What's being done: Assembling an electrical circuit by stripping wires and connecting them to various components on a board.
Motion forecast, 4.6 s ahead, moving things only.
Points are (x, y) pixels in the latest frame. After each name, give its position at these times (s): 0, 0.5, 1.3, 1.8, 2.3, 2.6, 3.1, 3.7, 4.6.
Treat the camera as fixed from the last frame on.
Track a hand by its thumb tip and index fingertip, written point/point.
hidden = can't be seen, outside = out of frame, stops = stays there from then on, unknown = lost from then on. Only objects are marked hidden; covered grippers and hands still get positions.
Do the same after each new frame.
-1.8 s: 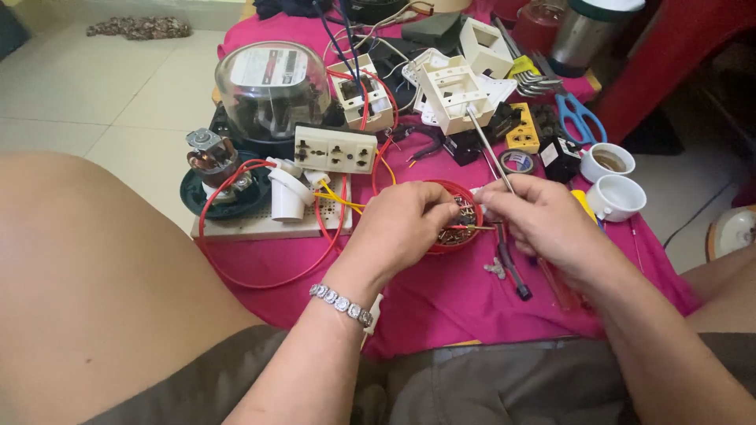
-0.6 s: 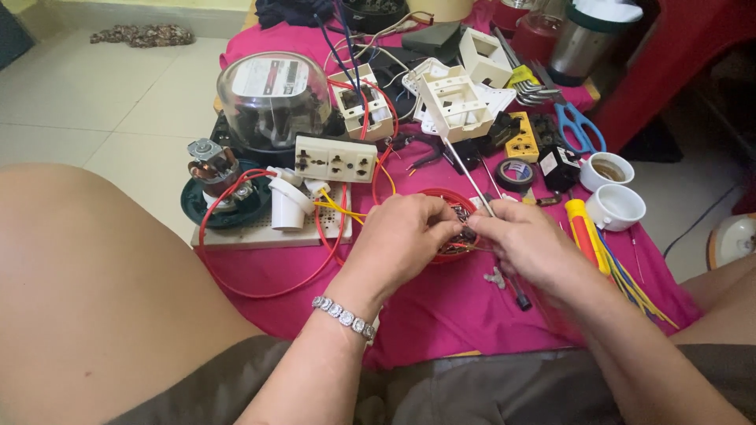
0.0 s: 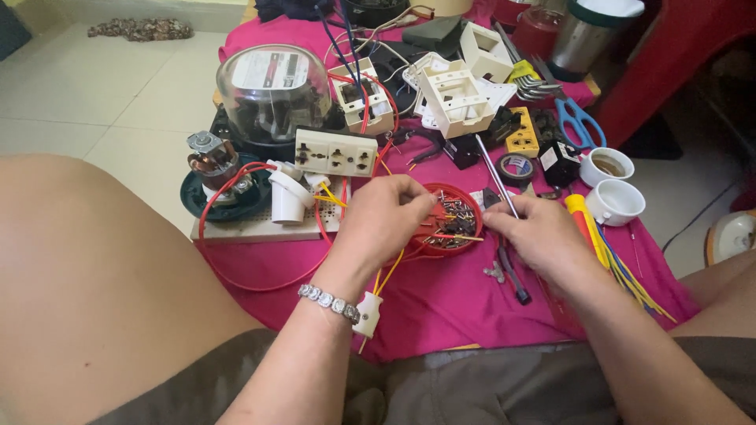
long red-handled screwdriver: (514, 213) (505, 207) (494, 202) (483, 204) (464, 227) (447, 225) (449, 218) (443, 217) (481, 174)
red wire with stripped end: (433, 197) (420, 187) (421, 213) (417, 208) (416, 210) (416, 217) (417, 213) (426, 216) (446, 181)
left hand: (426, 206)/(428, 206) (423, 199)/(417, 197) (413, 217)/(412, 219) (410, 208)/(405, 213) (408, 213)/(407, 218) (405, 218)/(406, 224) (406, 214)/(407, 222) (420, 219)/(415, 223) (444, 181)/(444, 179)
right hand: (488, 221)/(488, 220) (478, 219)/(480, 213) (472, 221)/(476, 219) (472, 217)/(459, 204) (458, 248)/(452, 257) (433, 239)/(425, 236) (427, 235)/(432, 234) (435, 233)/(434, 234) (446, 170)/(446, 169)

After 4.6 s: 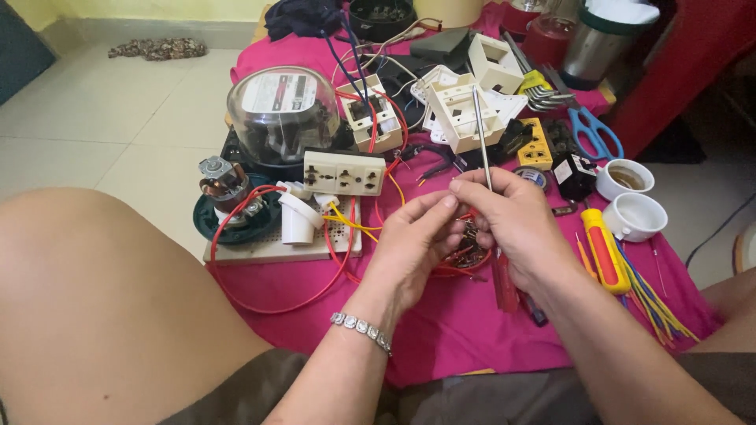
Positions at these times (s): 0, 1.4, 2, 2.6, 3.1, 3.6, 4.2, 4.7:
long red-handled screwdriver: (490, 192) (472, 237) (481, 236) (478, 239) stops
red wire with stripped end: (455, 198) (411, 175) (419, 182) (420, 185) (420, 188) (426, 192) (432, 196) (437, 199)
small brass terminal connector: (456, 192) (411, 183) (418, 189) (419, 193) (420, 195) (426, 200) (433, 205) (438, 207)
left hand: (453, 199)/(453, 196) (405, 176)/(410, 177) (412, 183)/(416, 184) (413, 186)/(415, 188) (414, 186)/(416, 189) (420, 194)/(423, 196) (430, 199)/(430, 201) (434, 201)/(435, 204)
right hand: (455, 189)/(454, 187) (480, 245)/(463, 234) (487, 244)/(468, 233) (485, 248)/(467, 234) (479, 253)/(478, 250) (483, 242)/(476, 257) (481, 249)/(479, 250) (479, 255)/(477, 248)

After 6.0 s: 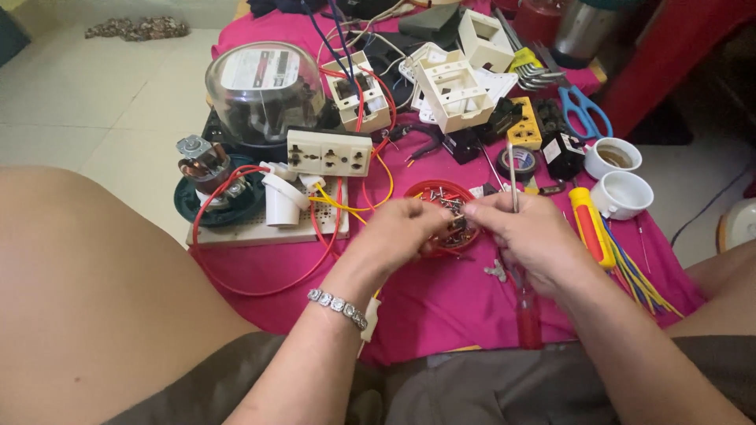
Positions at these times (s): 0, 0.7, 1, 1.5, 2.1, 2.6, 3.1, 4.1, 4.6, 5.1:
long red-handled screwdriver: (517, 224) (528, 228) (532, 224) (531, 224) (530, 225) (525, 223) (521, 221) (517, 213) (472, 212) (430, 238)
red wire with stripped end: (450, 220) (451, 244) stops
second red wire with stripped end: (446, 251) (452, 221) (454, 212) (455, 210) (455, 212) (454, 216) (453, 216) (453, 197) (453, 182) (398, 144)
yellow wire with stripped end: (360, 215) (362, 223) (364, 224) (364, 222) (364, 223) (364, 224) (365, 224) (435, 219) stops
small brass terminal connector: (459, 213) (479, 203) (480, 201) (479, 205) (478, 206) (473, 208) (468, 209) (450, 201) (451, 197) (397, 153)
left hand: (446, 217)/(446, 224) (447, 231)/(449, 221) (451, 220)/(455, 210) (450, 222)/(456, 215) (452, 223)/(456, 218) (447, 227)/(456, 221) (447, 226)/(457, 218) (447, 209)/(447, 203) (450, 193)/(450, 188) (402, 155)/(400, 151)
right hand: (472, 212)/(469, 212) (492, 196)/(488, 203) (490, 189)/(490, 202) (492, 196)/(491, 207) (491, 202)/(490, 211) (485, 204)/(479, 208) (483, 204)/(475, 201) (510, 165)/(496, 160) (454, 215)/(458, 195) (462, 241)/(462, 222)

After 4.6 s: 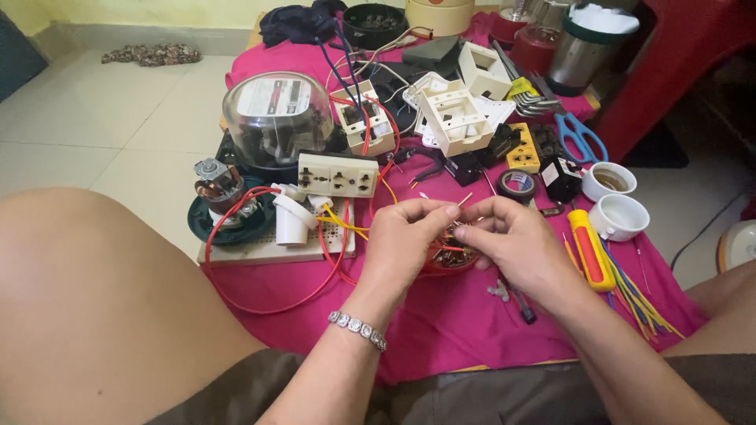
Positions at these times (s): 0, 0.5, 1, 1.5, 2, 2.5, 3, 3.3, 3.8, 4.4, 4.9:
long red-handled screwdriver: (475, 233) (434, 258) (428, 258) (459, 247) (525, 234) (513, 240) (513, 240) (516, 242) (518, 243) (547, 209) (489, 207)
second red wire with stripped end: (457, 205) (405, 170) (400, 168) (394, 168) (390, 169) (395, 175) (396, 176) (403, 180) (405, 180) (450, 214) (446, 228)
yellow wire with stripped end: (360, 234) (360, 234) (360, 234) (360, 234) (360, 234) (360, 234) (360, 234) (360, 234) hidden hidden (448, 233)
small brass terminal connector: (455, 218) (402, 176) (399, 175) (391, 175) (389, 175) (395, 180) (398, 183) (405, 187) (406, 187) (447, 219) (455, 227)
left hand: (454, 214)/(453, 209) (408, 178)/(405, 175) (401, 173)/(397, 174) (397, 175)/(392, 174) (387, 176)/(390, 178) (389, 180)/(395, 183) (390, 181)/(396, 183) (398, 185)/(403, 188) (398, 186)/(403, 189) (442, 219)/(444, 219) (445, 239)/(447, 234)
right hand: (458, 236)/(461, 216) (466, 261)/(465, 242) (449, 283)/(450, 268) (467, 268)/(458, 251) (543, 260)/(532, 248) (531, 264)/(521, 251) (534, 259)/(520, 250) (540, 242)/(525, 265) (534, 264)/(531, 258) (522, 226)/(509, 219) (462, 231)/(465, 222)

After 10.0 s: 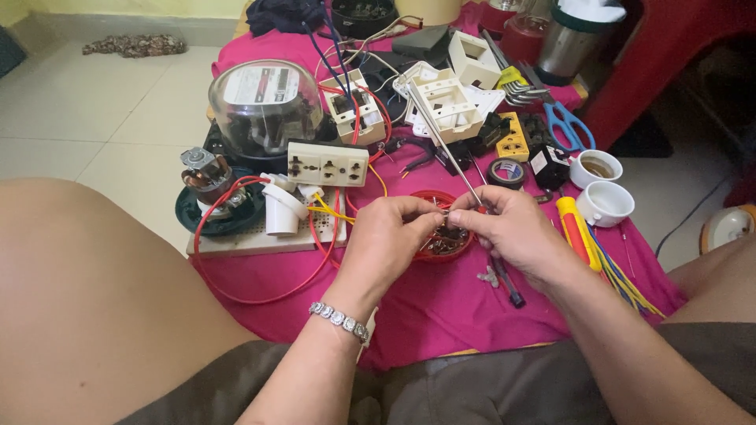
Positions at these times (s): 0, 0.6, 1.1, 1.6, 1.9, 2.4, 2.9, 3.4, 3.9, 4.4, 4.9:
long red-handled screwdriver: (472, 192) (473, 192) (475, 188) (475, 190) (475, 191) (476, 190) (476, 191) (474, 191) (475, 191) (483, 196) (491, 236)
second red wire with stripped end: (439, 214) (437, 211) (437, 209) (438, 213) (439, 212) (441, 212) (442, 212) (440, 213) (442, 215) (405, 174) (376, 160)
yellow wire with stripped end: (441, 221) (440, 222) (441, 217) (442, 223) (442, 223) (442, 222) (442, 223) (442, 222) (443, 222) (424, 225) (424, 225)
small brass terminal connector: (446, 215) (446, 214) (446, 211) (447, 214) (447, 213) (447, 213) (448, 212) (447, 213) (448, 214) (404, 180) (382, 164)
left hand: (434, 224)/(441, 215) (430, 219)/(440, 216) (430, 218)/(437, 214) (431, 222)/(437, 216) (432, 223)/(438, 214) (434, 221)/(438, 210) (436, 222)/(440, 210) (436, 225)/(439, 218) (437, 225)/(440, 216) (400, 180)/(399, 180) (374, 164)/(380, 167)
right hand: (455, 217)/(457, 209) (453, 216)/(456, 209) (456, 214)/(457, 208) (458, 216)/(459, 210) (457, 215)/(457, 208) (455, 214)/(458, 208) (456, 214)/(459, 208) (455, 215)/(458, 209) (453, 214)/(455, 207) (472, 219)/(469, 197) (498, 256)/(490, 234)

